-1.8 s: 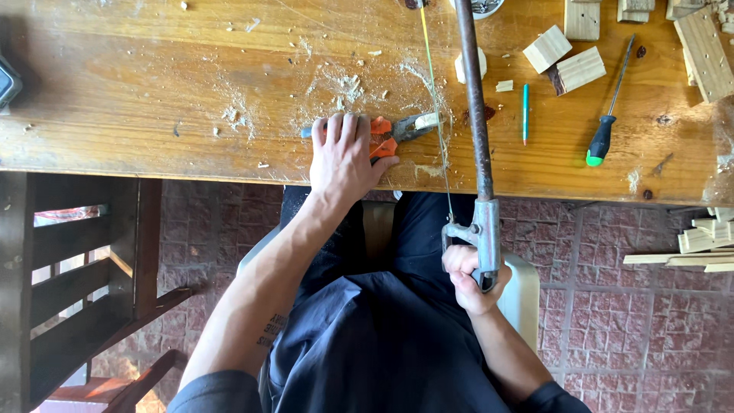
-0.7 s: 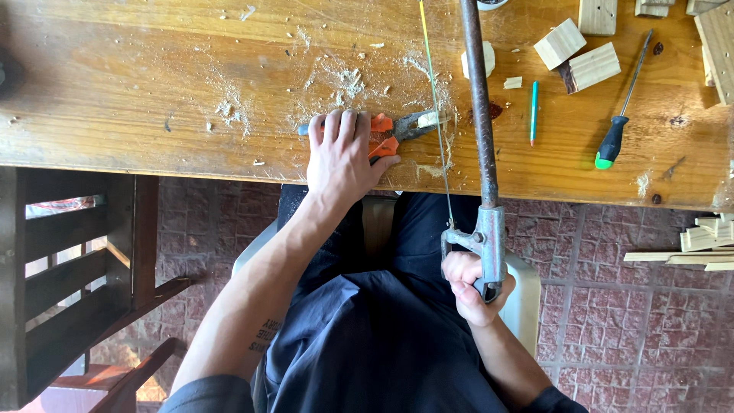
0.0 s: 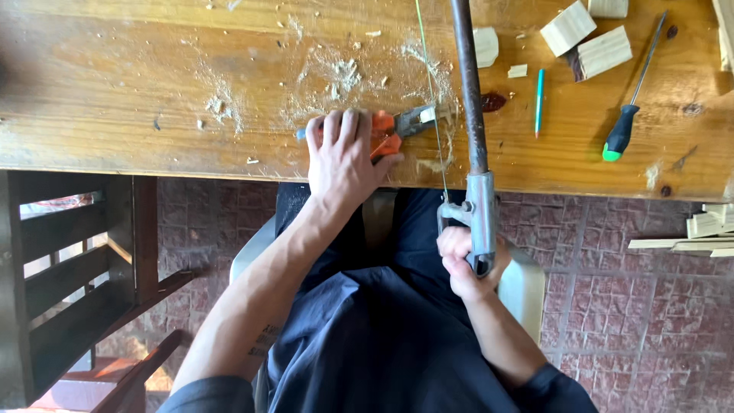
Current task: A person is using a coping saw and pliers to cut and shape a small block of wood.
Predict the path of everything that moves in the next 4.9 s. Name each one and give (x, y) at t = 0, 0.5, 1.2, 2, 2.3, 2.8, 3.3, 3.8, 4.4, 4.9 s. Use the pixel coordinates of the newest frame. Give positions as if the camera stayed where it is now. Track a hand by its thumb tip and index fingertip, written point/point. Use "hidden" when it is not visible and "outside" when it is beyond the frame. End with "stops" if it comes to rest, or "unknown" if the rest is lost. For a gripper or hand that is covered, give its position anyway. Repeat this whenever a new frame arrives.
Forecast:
metal-framed hacksaw: (475, 117) (485, 135) (485, 139) (485, 156) (479, 127) (487, 170) (489, 131) (470, 102) (477, 167) (488, 178)
left hand: (398, 168)/(368, 123) (395, 165)/(365, 120) (397, 170)/(366, 124) (395, 170)/(365, 123) (397, 169)/(366, 123) (393, 167)/(363, 120) (396, 170)/(367, 124) (391, 157)/(362, 109) (395, 147)/(356, 110) (391, 152)/(356, 110)
right hand: (450, 266)/(459, 272) (453, 275)/(464, 283) (445, 271)/(455, 278) (465, 284)/(462, 289) (441, 258)/(454, 264) (460, 294)/(462, 297) (481, 269)/(457, 274) (456, 240)/(446, 245) (475, 296)/(456, 297) (478, 307)/(460, 302)

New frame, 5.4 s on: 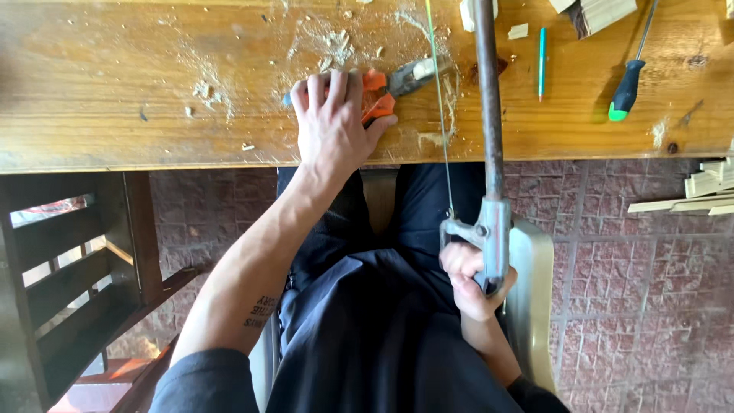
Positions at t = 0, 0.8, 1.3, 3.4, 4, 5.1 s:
metal-framed hacksaw: (492, 138) (475, 71) (474, 66) (476, 61) (475, 99) (486, 135)
small pencil-marked wood block: (425, 68) (428, 84) (429, 90) (429, 81) (425, 80) (429, 91)
left hand: (396, 123)/(355, 83) (388, 134)/(359, 88) (390, 141)/(362, 89) (393, 136)/(361, 91) (392, 130)/(357, 93) (389, 143)/(362, 90)
right hand: (457, 277)/(467, 280) (448, 208)/(461, 214) (467, 213)/(458, 219) (476, 228)/(474, 225) (479, 241)/(466, 248) (482, 271)/(470, 269)

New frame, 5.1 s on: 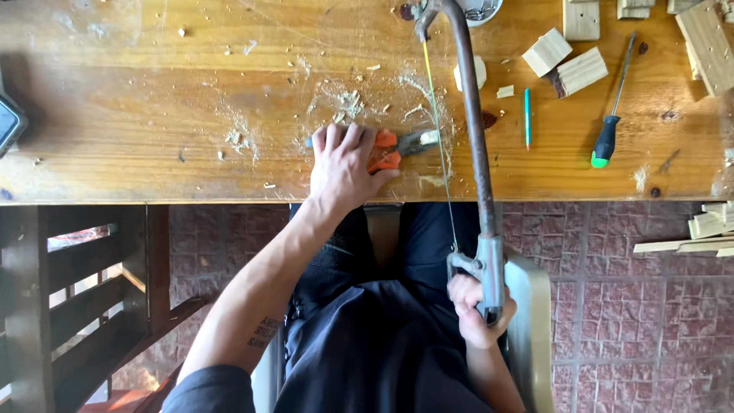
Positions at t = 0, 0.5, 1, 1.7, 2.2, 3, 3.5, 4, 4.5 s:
metal-framed hacksaw: (483, 174) (486, 189) (489, 177) (479, 145) (502, 156) (493, 152) (490, 175) (521, 165) (578, 151)
orange-handled pliers: (385, 148) (388, 147) (386, 142) (376, 124) (379, 137) stops
small pencil-marked wood block: (430, 137) (432, 134) (430, 128) (417, 97) (423, 119) (422, 116) (427, 126) (433, 121) (431, 120)
left hand: (395, 180)/(371, 135) (399, 173)/(374, 135) (394, 173)/(372, 129) (389, 151)/(359, 125) (391, 161)/(367, 124) (393, 159)/(367, 118) (397, 163)/(371, 122) (397, 163)/(372, 119) (389, 159)/(369, 125)
right hand: (483, 300)/(472, 298) (493, 307)/(481, 301) (495, 296)/(485, 286) (470, 283)/(471, 285) (496, 306)/(500, 305) (496, 296)/(499, 301) (486, 309)/(488, 310) (500, 316)/(504, 316) (529, 312)/(530, 310)

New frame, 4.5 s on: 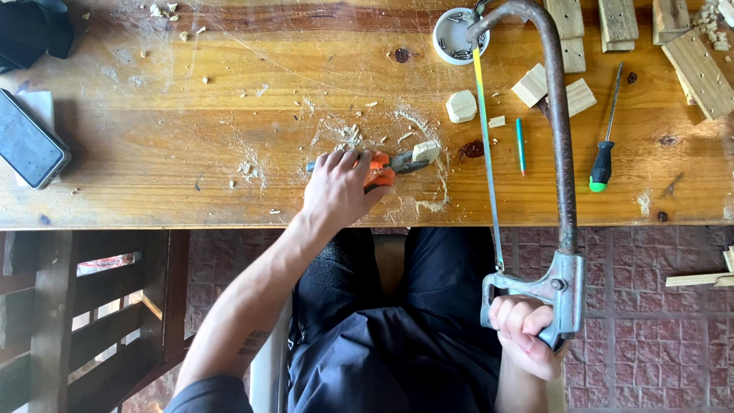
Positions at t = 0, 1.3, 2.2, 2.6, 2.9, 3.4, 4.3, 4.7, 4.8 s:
metal-framed hacksaw: (564, 178) (525, 193) (513, 173) (507, 180) (503, 189) (501, 195) (512, 186) stops
small pencil-marked wood block: (425, 151) (431, 160) stops
left hand: (388, 188)/(368, 157) (392, 173)/(377, 168) (393, 175)/(376, 164) (391, 179)/(363, 168) (390, 184)/(372, 170) (384, 200)/(379, 160) stops
right hand: (526, 340)/(527, 338) (502, 337)/(507, 337) (472, 312)/(477, 314) (423, 305)/(431, 307) (414, 312)/(423, 313) (420, 313)/(427, 313) (473, 279)/(471, 266) (461, 276)/(451, 277) (462, 277)/(451, 277)

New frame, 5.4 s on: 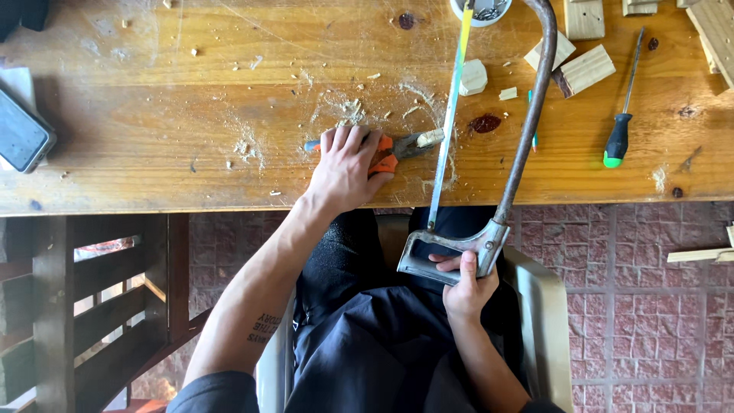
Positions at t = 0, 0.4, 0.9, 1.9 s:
metal-framed hacksaw: (520, 161) (519, 162) (522, 163) (560, 158)
right hand: (469, 256)/(461, 257) (473, 258)/(467, 259) (474, 258)/(464, 265) (504, 269)/(513, 263)

